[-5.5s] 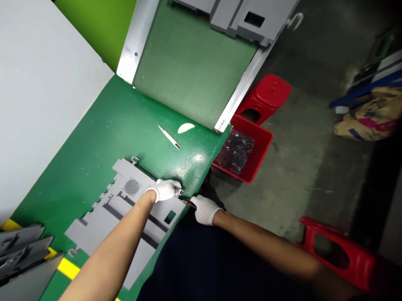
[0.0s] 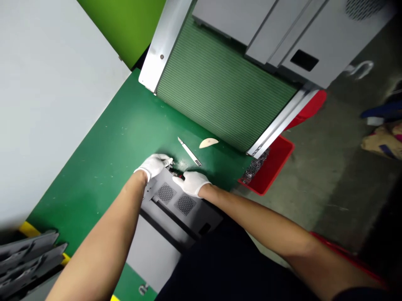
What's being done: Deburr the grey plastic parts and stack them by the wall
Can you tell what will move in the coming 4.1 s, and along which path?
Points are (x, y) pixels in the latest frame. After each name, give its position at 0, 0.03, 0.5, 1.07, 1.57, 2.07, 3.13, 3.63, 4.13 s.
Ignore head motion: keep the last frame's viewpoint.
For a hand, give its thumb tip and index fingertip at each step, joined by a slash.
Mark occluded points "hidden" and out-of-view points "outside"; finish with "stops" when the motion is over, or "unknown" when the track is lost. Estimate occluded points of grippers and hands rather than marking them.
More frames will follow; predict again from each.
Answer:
grey plastic panel with vents: (166, 227) (166, 228) (167, 228) (166, 229) (164, 234) (163, 231) hidden (154, 238) (154, 240)
red and black side cutters: (178, 174) (177, 174) (177, 172) (175, 170) (174, 170) (176, 168) (235, 202) (234, 208) (213, 219)
left hand: (173, 161)/(172, 164) (173, 161)/(172, 164) (173, 161)/(173, 164) (171, 162)/(171, 164) (170, 165)/(170, 163) (163, 157)/(162, 156) unknown
right hand: (173, 178)/(184, 181) (172, 178)/(184, 181) (172, 176)/(185, 178) (170, 175)/(184, 177) (169, 176)/(182, 175) (173, 172)/(184, 177) (236, 204)/(237, 221) (235, 211)/(238, 223) (213, 224)/(219, 225)

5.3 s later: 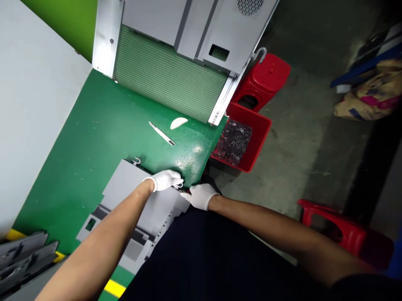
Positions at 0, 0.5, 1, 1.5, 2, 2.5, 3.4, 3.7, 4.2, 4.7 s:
grey plastic panel with vents: (133, 217) (134, 220) (132, 220) (128, 218) (128, 218) (130, 216) (122, 218) (121, 220) (119, 220) (118, 220)
red and black side cutters: (185, 191) (183, 188) (182, 187) (194, 179) (195, 187) (151, 174) (145, 176) (144, 176) (141, 176) (163, 170)
left hand: (186, 183)/(178, 186) (181, 181)/(173, 184) (179, 181)/(170, 184) (183, 168)/(176, 174) (140, 155)/(135, 161) (138, 160)/(135, 166) (128, 162)/(128, 168) (127, 163)/(126, 168) (124, 162)/(123, 166) (116, 153)/(119, 161)
right hand: (181, 194)/(193, 195) (178, 193)/(189, 191) (175, 192)/(188, 191) (189, 181)/(196, 191) (190, 187)/(195, 197) (138, 172)/(152, 176) (127, 176)/(144, 179) (127, 177)/(145, 177) (124, 177)/(142, 178) (149, 168)/(162, 177)

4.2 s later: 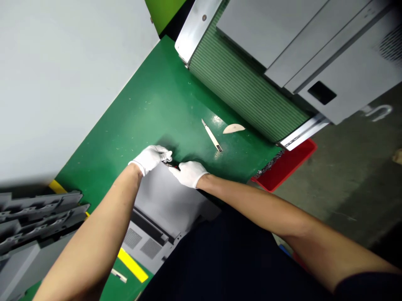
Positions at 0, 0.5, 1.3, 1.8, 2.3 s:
grey plastic panel with vents: (160, 213) (160, 212) (163, 200) hidden hidden
red and black side cutters: (173, 166) (196, 167) (242, 171) (232, 156) (232, 156)
slim silver utility knife: (212, 135) (212, 135) (212, 135) (207, 130) (191, 165)
left hand: (174, 155)/(171, 158) (167, 142)/(165, 150) (199, 209)/(196, 196) unknown
right hand: (170, 170)/(181, 173) (198, 168)/(203, 179) (251, 173)/(250, 182) (205, 141)/(209, 136) (181, 181)/(184, 184)

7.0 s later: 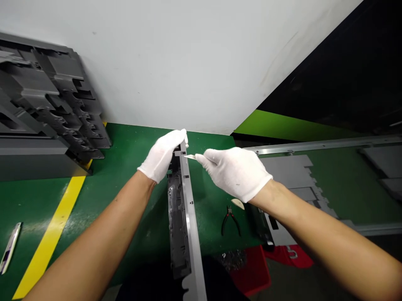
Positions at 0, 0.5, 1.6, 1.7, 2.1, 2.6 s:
slim silver utility knife: (200, 159) (199, 163) (202, 165) (203, 165) (201, 163) (224, 156)
right hand: (197, 158)/(213, 168) (198, 163)/(218, 172) (201, 165)/(222, 175) (200, 168)/(223, 178) (200, 160)/(220, 172) (223, 159)/(230, 179)

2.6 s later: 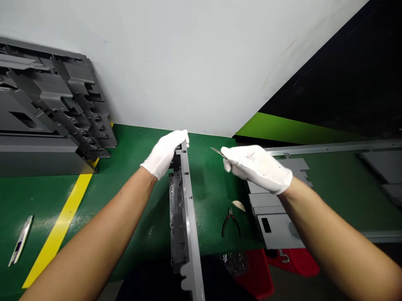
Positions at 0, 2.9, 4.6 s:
grey plastic panel with vents: (186, 216) hidden (180, 238)
slim silver utility knife: (223, 155) (226, 244) outside
right hand: (222, 158)/(229, 177) (230, 241)/(225, 262) outside

